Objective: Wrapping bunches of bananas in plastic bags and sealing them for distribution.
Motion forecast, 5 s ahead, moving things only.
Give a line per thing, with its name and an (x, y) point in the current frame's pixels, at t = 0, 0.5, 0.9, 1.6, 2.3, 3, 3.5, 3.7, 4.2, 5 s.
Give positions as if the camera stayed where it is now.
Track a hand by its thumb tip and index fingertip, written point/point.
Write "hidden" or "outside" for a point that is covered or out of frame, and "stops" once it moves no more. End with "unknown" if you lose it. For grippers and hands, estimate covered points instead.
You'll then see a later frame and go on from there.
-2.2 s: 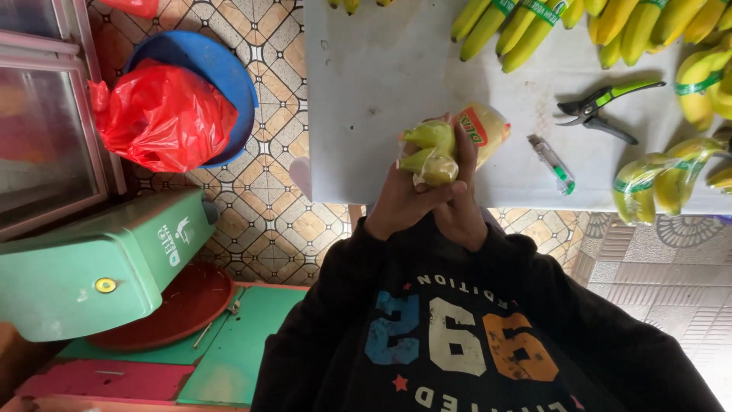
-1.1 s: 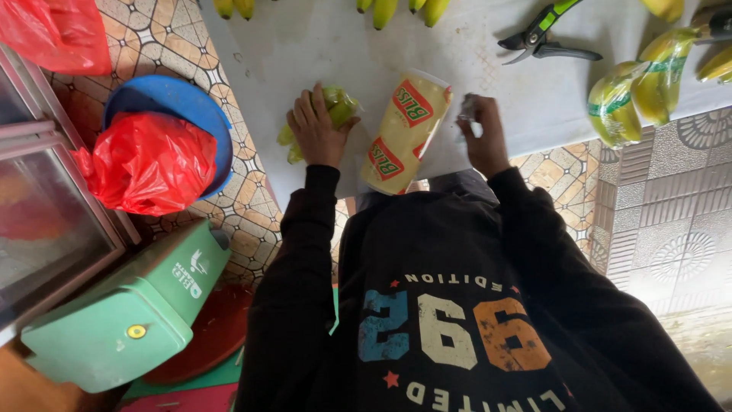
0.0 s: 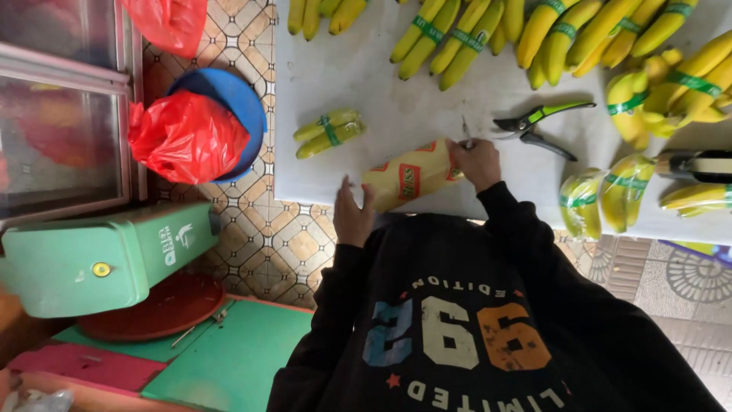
Bliss plastic wrap roll: (412, 177) (408, 167) (404, 164) (409, 162) (402, 166) (404, 167) (407, 168) (410, 164) (421, 162) (417, 169)
green and clear utility knife: (467, 136) (467, 129) (466, 133) (420, 177) (442, 168) (443, 167) (442, 146) (457, 147) (446, 124) (454, 137)
left hand: (367, 185)/(348, 178) (383, 188)/(381, 184) (378, 176)/(378, 179) (375, 169)/(376, 172) (369, 170)/(373, 174) (370, 170)/(374, 175) (370, 153)/(374, 156) (368, 155)/(373, 158) (382, 147)/(384, 147) (415, 153)/(413, 156)
right hand: (450, 145)/(458, 148) (455, 141)/(456, 147) (451, 143)/(460, 137) (427, 185)/(420, 171) (451, 173)/(442, 161) (455, 170)/(448, 162) (444, 160)/(436, 143) (454, 159)/(453, 147) (446, 138)/(447, 126) (450, 149)/(451, 133)

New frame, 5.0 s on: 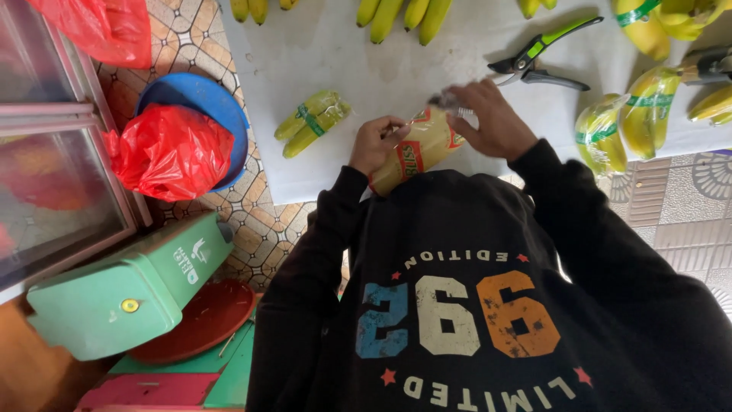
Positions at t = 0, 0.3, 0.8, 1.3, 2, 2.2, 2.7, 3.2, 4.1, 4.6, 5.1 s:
green and clear utility knife: (451, 106) (430, 164) (418, 169) (445, 155) (452, 144) (485, 128) (469, 134) (491, 110) (521, 94) (471, 128) (485, 108)
right hand: (448, 116)/(444, 97) (416, 178)/(397, 173) (388, 185)/(374, 176) (425, 164)/(413, 149) (432, 149)/(416, 130) (460, 126)/(449, 111) (442, 139)/(429, 120) (464, 114)/(451, 103) (482, 97)/(474, 83) (454, 128)/(439, 122) (490, 110)/(483, 95)

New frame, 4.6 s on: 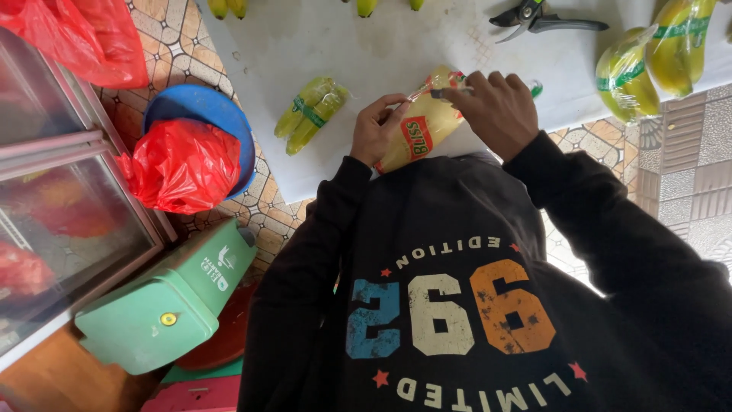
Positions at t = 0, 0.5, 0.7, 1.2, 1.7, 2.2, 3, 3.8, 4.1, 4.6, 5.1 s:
green and clear utility knife: (484, 90) (497, 66) (446, 166) (437, 156) (426, 172) (429, 171) (431, 169) (427, 167) (420, 176) (436, 161) (429, 167)
left hand: (406, 106)/(410, 103) (405, 105)/(408, 101) (402, 102)/(407, 100) (399, 99)/(400, 95) (401, 99)/(403, 96) (400, 100)/(403, 97) (398, 101)/(401, 97) (398, 100)/(401, 94) (397, 98)/(400, 94) (395, 90)/(396, 88) (392, 92)/(392, 90)
right hand: (465, 94)/(448, 90) (503, 66)/(493, 51) (432, 144)/(429, 143) (436, 135)/(437, 130) (426, 155)/(421, 148) (413, 143)/(423, 149) (423, 150)/(421, 144) (411, 140)/(417, 140) (408, 151)/(410, 150) (424, 144)/(416, 123) (415, 155)/(407, 130)

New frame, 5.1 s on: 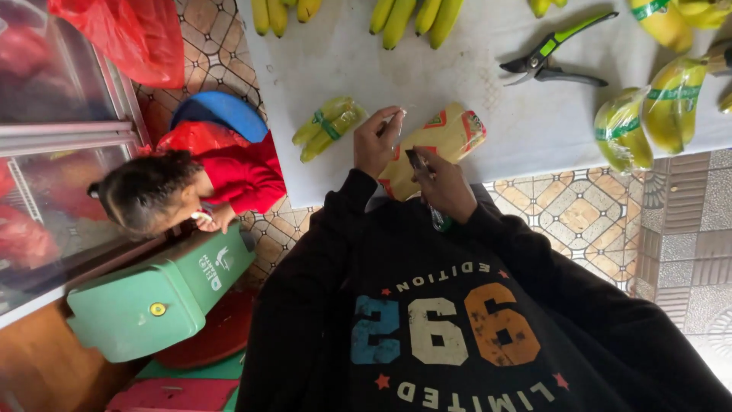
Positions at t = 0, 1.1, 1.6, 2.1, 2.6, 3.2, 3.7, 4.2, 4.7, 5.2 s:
plastic-wrapped banana bunch: (327, 127) (327, 127) (327, 127) (327, 127) (327, 127) (327, 127) (327, 127) (318, 130) (342, 128) (379, 175)
green and clear utility knife: (427, 185) (421, 194) (416, 209) (413, 218) (405, 229) (497, 141) (484, 128) stops
left hand: (401, 114)/(402, 112) (397, 117)/(400, 112) (388, 114)/(392, 112) (384, 110)/(387, 106) (377, 102)/(382, 98) (294, 138)/(300, 131) (266, 170)/(272, 163) (262, 204)/(267, 199) (272, 174)/(273, 165) (346, 164)/(351, 148)
right hand: (415, 173)/(411, 149) (402, 165)/(407, 163) (403, 186)/(397, 175) (391, 197)/(389, 192) (379, 214)/(372, 212) (497, 127)/(499, 116) (388, 101)/(352, 82) (356, 132)/(326, 105) (334, 149)/(323, 103) (364, 205)/(359, 118)

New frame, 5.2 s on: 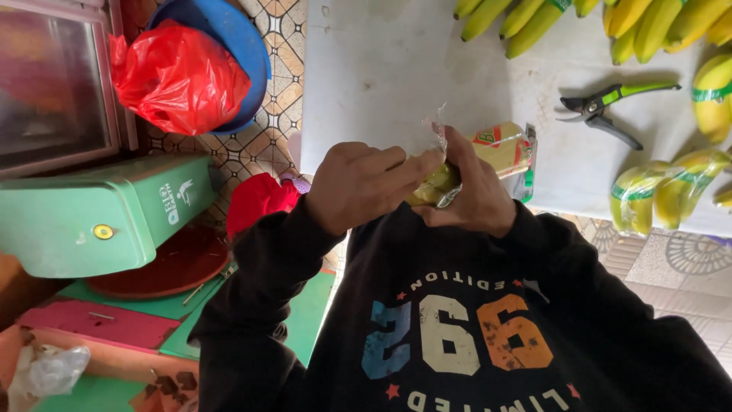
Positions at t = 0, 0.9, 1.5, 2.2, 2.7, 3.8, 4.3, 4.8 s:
plastic-wrapped banana bunch: (435, 183) (429, 206) (435, 201) (459, 185) (475, 189) (498, 216) (505, 218) (504, 222)
left hand: (423, 170)/(437, 156) (404, 209)/(418, 207) (417, 214)/(421, 211) (418, 226)/(405, 224) (415, 202)/(430, 200) (434, 197)/(433, 191) (441, 224)/(471, 190) (447, 236)/(461, 202)
right hand: (409, 209)/(438, 118) (410, 230)/(423, 179) (413, 225)/(447, 180) (435, 212)/(480, 180) (462, 220)/(502, 194) (477, 243)/(529, 217) (485, 250)/(535, 227) (492, 252)/(536, 231)

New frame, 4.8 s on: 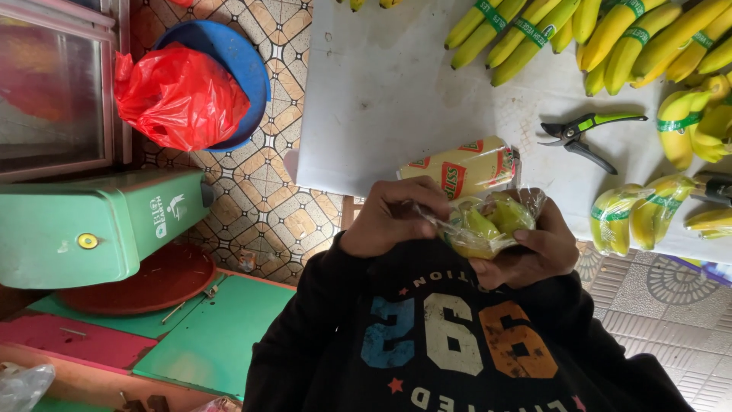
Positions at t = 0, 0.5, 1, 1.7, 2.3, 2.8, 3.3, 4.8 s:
plastic-wrapped banana bunch: (487, 224) (486, 229) (492, 236) (487, 286) (487, 289) (480, 298) (459, 296) (476, 265)
left hand: (435, 234)/(448, 204) (397, 194)/(409, 200) (408, 171)/(423, 178) (473, 232)/(491, 233) (465, 223)/(489, 235) (486, 243)/(511, 257) (513, 297)/(540, 281) (502, 245)/(506, 238)
right hand: (477, 257)/(517, 234) (477, 257)/(513, 238) (478, 274)/(517, 250) (502, 331)/(518, 293) (511, 332)/(527, 296) (503, 336)/(510, 301) (487, 325)/(486, 300) (468, 301)/(477, 228)

